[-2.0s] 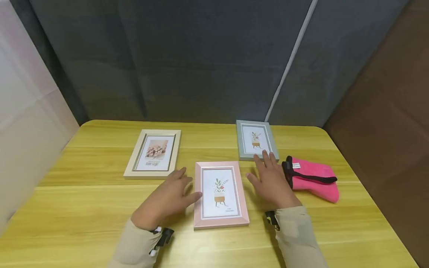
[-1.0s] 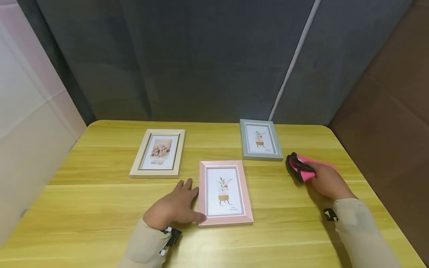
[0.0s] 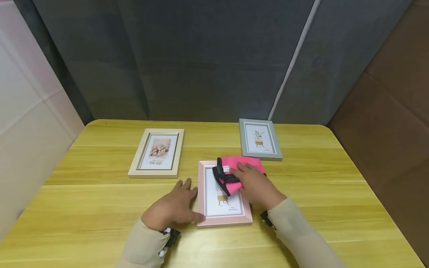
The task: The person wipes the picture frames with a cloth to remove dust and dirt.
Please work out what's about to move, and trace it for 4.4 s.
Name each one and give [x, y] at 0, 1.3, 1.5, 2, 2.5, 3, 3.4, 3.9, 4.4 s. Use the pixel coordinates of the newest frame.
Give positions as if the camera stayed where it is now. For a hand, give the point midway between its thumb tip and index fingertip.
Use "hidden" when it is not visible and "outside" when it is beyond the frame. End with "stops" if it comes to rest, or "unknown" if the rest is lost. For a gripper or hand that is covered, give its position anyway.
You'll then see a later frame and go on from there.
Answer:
pink cloth with black trim: [235, 173] [235, 175] [236, 188] [236, 194] [235, 178] [237, 200] [234, 174] [239, 205] [234, 176]
right hand: [225, 178] [225, 181] [227, 195] [227, 199] [223, 185] [227, 204] [223, 180] [228, 208] [222, 182]

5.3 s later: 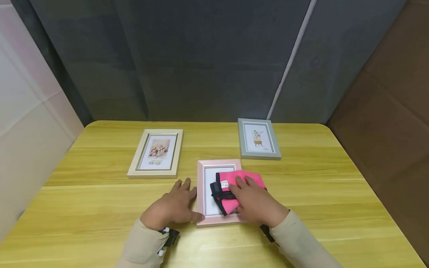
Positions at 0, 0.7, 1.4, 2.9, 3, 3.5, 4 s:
pink cloth with black trim: [235, 190] [236, 198] [233, 173] [236, 198] [235, 193] [234, 182] [236, 198]
right hand: [224, 196] [227, 203] [221, 179] [225, 203] [225, 198] [222, 189] [226, 203]

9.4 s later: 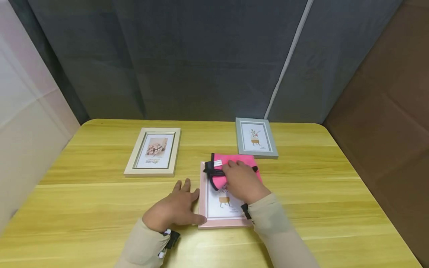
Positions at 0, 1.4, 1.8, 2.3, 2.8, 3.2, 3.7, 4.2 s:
pink cloth with black trim: [229, 168] [240, 164] [222, 171] [223, 170] [240, 164] [219, 172] [232, 167] [219, 172]
right hand: [215, 174] [226, 169] [213, 177] [212, 177] [226, 169] [208, 179] [218, 173] [204, 177]

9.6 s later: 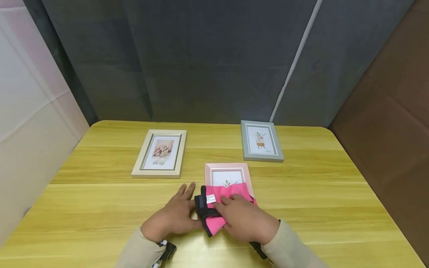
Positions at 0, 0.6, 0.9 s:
pink cloth with black trim: [222, 205] [221, 180] [221, 169]
left hand: [198, 212] [199, 208] [197, 200]
right hand: [209, 212] [209, 186] [220, 171]

